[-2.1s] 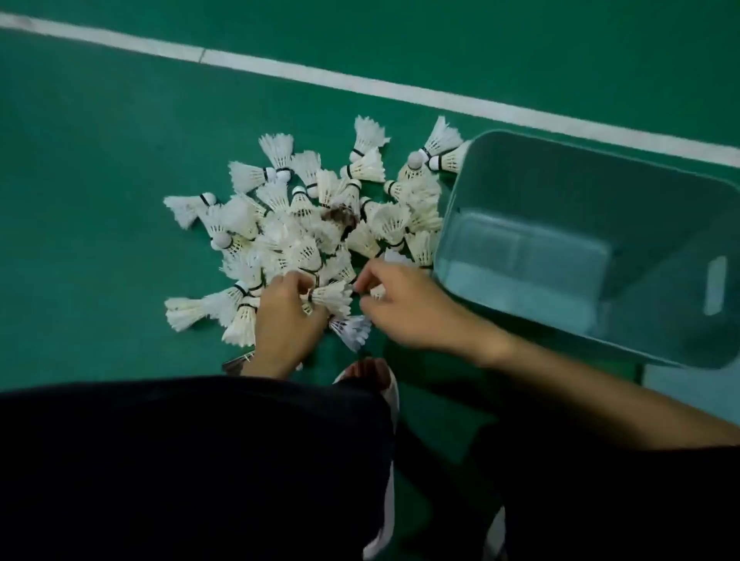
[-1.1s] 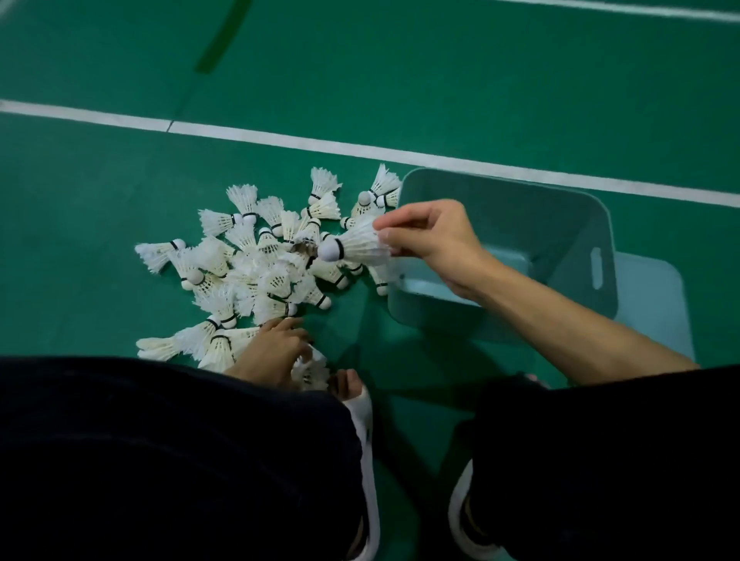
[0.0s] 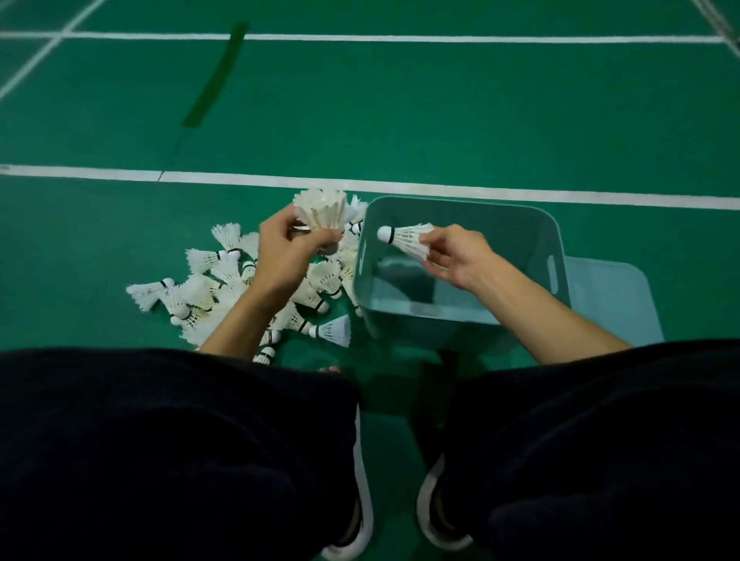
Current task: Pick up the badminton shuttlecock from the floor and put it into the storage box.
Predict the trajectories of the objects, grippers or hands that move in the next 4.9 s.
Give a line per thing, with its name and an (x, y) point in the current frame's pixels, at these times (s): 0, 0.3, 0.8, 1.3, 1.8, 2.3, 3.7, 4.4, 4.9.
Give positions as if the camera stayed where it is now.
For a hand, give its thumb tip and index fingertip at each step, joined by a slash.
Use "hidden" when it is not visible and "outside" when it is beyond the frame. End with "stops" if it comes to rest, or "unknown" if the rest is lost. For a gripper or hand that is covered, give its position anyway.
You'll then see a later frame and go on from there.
white feather shuttlecock: (407, 239) (403, 267) (398, 266) stops
cream feather shuttlecock: (320, 211) (383, 211) (428, 268) (432, 282) (409, 265) hidden hidden (409, 265) (409, 265)
white feather shuttlecock: (349, 213) (362, 202) (382, 240) (399, 272) (413, 299) (424, 265) stops
bluish-white plastic shuttlecock: (331, 331) (331, 331) (331, 331) (331, 331) (331, 331) (331, 331) (331, 331) (322, 320) (307, 317)
left hand: (333, 239)/(321, 236) (386, 238)/(382, 230) (423, 288)/(410, 280) (409, 298)/(402, 291) (396, 298)/(399, 294) (417, 277)/(418, 270) (299, 262)/(302, 266) (278, 311)/(285, 313) (308, 306)/(306, 307)
right hand: (419, 247)/(420, 236) (416, 268)/(422, 261) (426, 244)/(424, 248) (435, 280)/(441, 281) (416, 267)/(418, 262) (424, 253)/(431, 266) (327, 259)/(315, 264) (327, 353)/(325, 342) (302, 322)/(317, 334)

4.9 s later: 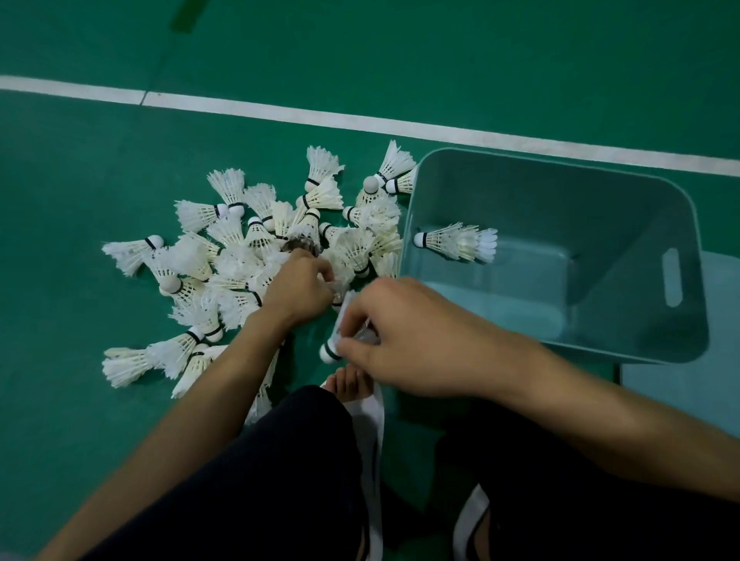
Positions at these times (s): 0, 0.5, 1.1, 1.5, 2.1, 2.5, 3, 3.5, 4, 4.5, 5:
bluish-white plastic shuttlecock: (343, 332) (498, 167) (527, 239) (503, 239) (499, 244) stops
white feather shuttlecock: (336, 272) (343, 168) (500, 252) (491, 263) (511, 264) (536, 242) (513, 244) stops
frayed white feather shuttlecock: hidden (326, 204) (506, 275) (501, 283) (498, 262) (485, 292) (493, 274) (563, 247) (537, 248) stops
left hand: (332, 287)/(330, 289) (347, 204)/(340, 203) (486, 272)/(491, 271) (477, 279)/(483, 281) (509, 278)/(503, 280) (467, 278)/(462, 287) (477, 263)/(473, 267) (504, 258)/(485, 223) (454, 289)/(459, 259) (483, 245)/(486, 223) (285, 278)/(279, 266)
right hand: (336, 337)/(355, 351) (515, 165)/(529, 156) (558, 222)/(558, 224) (532, 235)/(529, 230) (536, 268)/(532, 264) (561, 241)/(560, 241) (535, 248)/(532, 229) (574, 253)/(576, 249) (530, 242)/(536, 241) (578, 237)/(581, 241) (307, 306)/(309, 308)

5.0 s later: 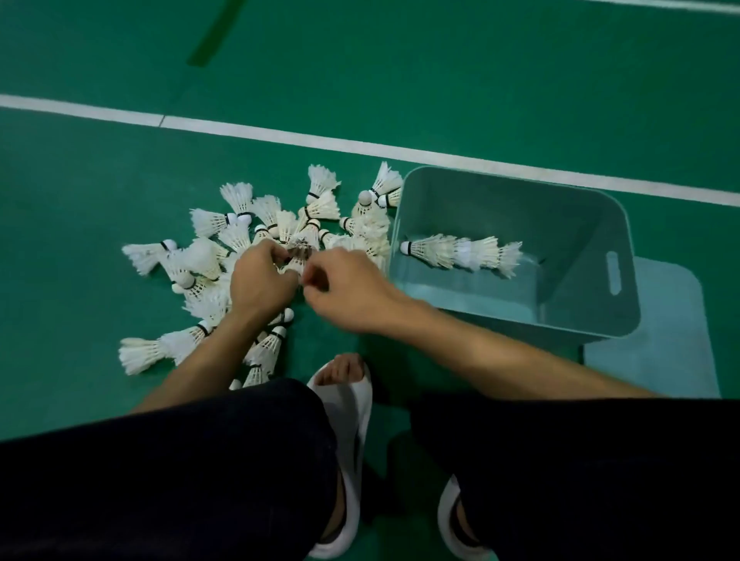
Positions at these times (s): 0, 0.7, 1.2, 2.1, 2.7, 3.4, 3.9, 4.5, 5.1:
white feather shuttlecock: hidden (354, 249) (338, 237) (469, 170) (546, 257) (526, 255) (515, 254) stops
dark brown feather shuttlecock: (301, 251) (301, 251) (319, 233) (368, 182) (462, 246) (466, 267) (479, 266) (501, 274) (547, 235)
white feather shuttlecock: hidden (307, 296) (326, 277) (377, 227) (464, 275) (464, 290) (477, 284) (489, 292) (468, 302)
left hand: (290, 273)/(285, 263) (296, 291)/(292, 293) (305, 272)/(309, 277) (345, 213)/(355, 207) (456, 251)/(443, 253) (446, 269)/(448, 272) (451, 266)/(464, 278) (455, 273)/(460, 270) (447, 283)/(446, 289)
right hand: (312, 289)/(314, 292) (348, 308)/(348, 276) (327, 289)/(339, 261) (480, 197)/(480, 171) (574, 258)/(569, 253) (554, 248)/(547, 238) (523, 251)/(523, 252) (517, 283)/(487, 269) (573, 246)/(565, 243)

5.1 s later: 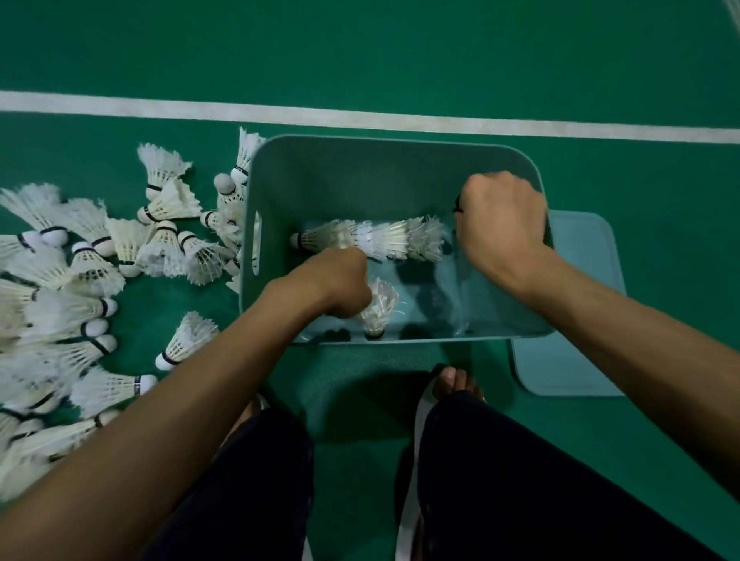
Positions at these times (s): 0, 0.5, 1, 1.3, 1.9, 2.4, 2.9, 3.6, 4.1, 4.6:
dark brown feather shuttlecock: (459, 206) (448, 228) (451, 231) stops
white feather shuttlecock: (377, 308) (365, 301) (374, 283) (353, 283) (320, 282) (332, 278) stops
white feather shuttlecock: (187, 340) (187, 340) (187, 340) (187, 340) (187, 340) (216, 348) (210, 271) (167, 299) (48, 236) (242, 173)
cream feather shuttlecock: hidden hidden hidden hidden (241, 264) (241, 264) (251, 260) (260, 256) (327, 252) (404, 246)
white feather shuttlecock: (203, 258) (203, 258) (203, 258) (203, 258) (203, 258) (203, 258) hidden hidden (90, 219) (290, 172)
left hand: (350, 285)/(349, 295) (339, 286)/(339, 285) (349, 273)/(344, 261) (356, 262)/(337, 264) (158, 244)/(177, 240) (244, 361)/(196, 347) (223, 286)/(215, 271) (186, 295)/(150, 295) (79, 233)/(49, 290) (268, 157)/(265, 189)
right hand: (490, 216)/(481, 215) (454, 230)/(447, 225) (427, 235)/(428, 236) (363, 300)/(378, 300) (339, 276)/(338, 272) (359, 241)/(366, 241) (206, 276)/(205, 276) (231, 344)/(243, 312) (120, 266)/(88, 269) (418, 233)/(424, 225)

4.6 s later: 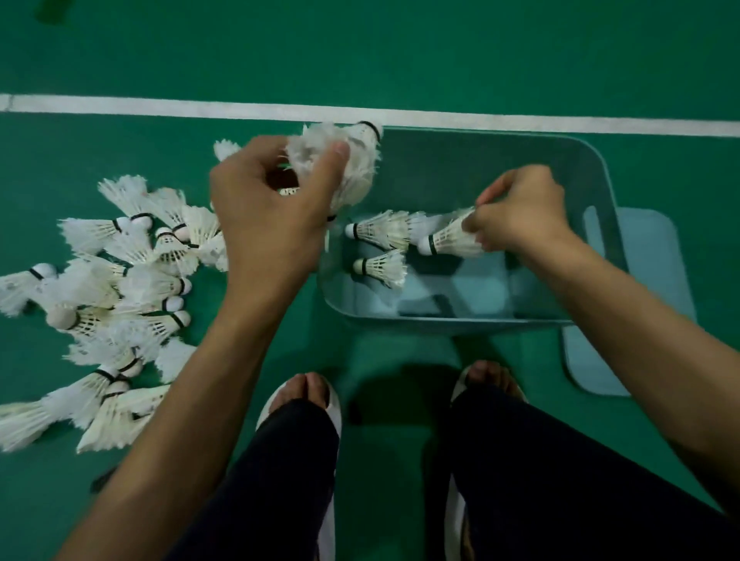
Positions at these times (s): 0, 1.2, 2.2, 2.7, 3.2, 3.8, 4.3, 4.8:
white feather shuttlecock: (317, 156) (421, 232) (381, 198) (419, 230) (484, 242) (434, 263) (447, 269) (424, 257)
cream feather shuttlecock: (451, 237) hidden (396, 262) stops
white feather shuttlecock: (358, 156) (447, 237) (438, 257) (424, 261) (416, 261) stops
left hand: (341, 141)/(335, 171) (431, 184)/(431, 215) (395, 220)/(394, 213) (396, 254)/(394, 240) (404, 267)/(396, 231) (378, 295)/(387, 276) (353, 184)/(362, 171) (325, 181)/(340, 172)
right hand: (467, 223)/(474, 215) (467, 228)/(444, 207) (448, 250)/(463, 247) (447, 241)/(457, 253) (499, 235)/(503, 239) (436, 257)/(441, 255) (450, 256)/(464, 248) (428, 255)/(436, 242)

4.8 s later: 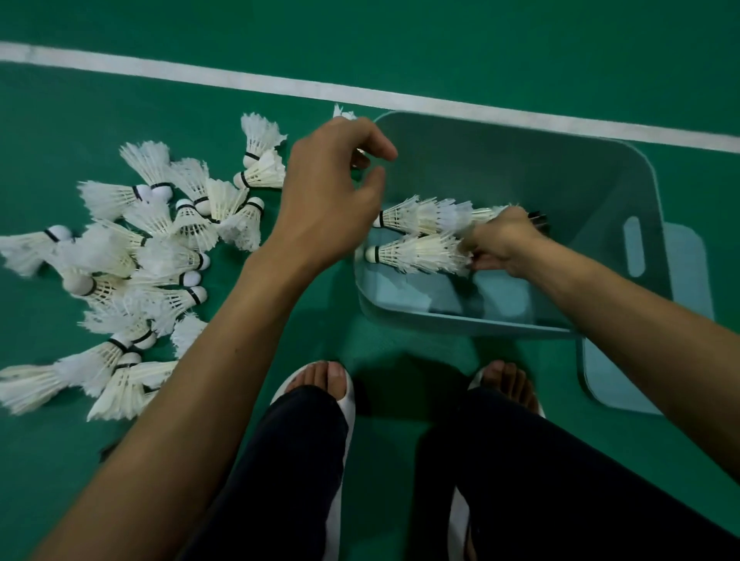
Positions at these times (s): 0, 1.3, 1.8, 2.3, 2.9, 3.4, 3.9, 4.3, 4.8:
white feather shuttlecock: hidden (313, 172) (310, 67) (537, 147) (502, 272) (491, 260) (481, 263) (485, 264) (491, 264)
bunch of white feather shuttlecocks: hidden (274, 218) (255, 136) (462, 163) (441, 227) (451, 222) (458, 209) (477, 223) (461, 231)
left hand: (373, 166)/(388, 158) (271, 211)/(273, 214) (237, 160)/(260, 137) (425, 188)/(468, 152) (413, 241)/(432, 232) (425, 242)/(444, 226) (441, 222)/(451, 216) (456, 206)/(475, 215) (477, 274)/(443, 222)
right hand: (457, 252)/(465, 240) (310, 157)/(303, 169) (321, 87)/(318, 23) (509, 173)/(545, 177) (511, 262)/(522, 257) (495, 260)/(499, 256) (490, 256)/(488, 252) (498, 245)/(493, 195) (577, 229)/(583, 219)

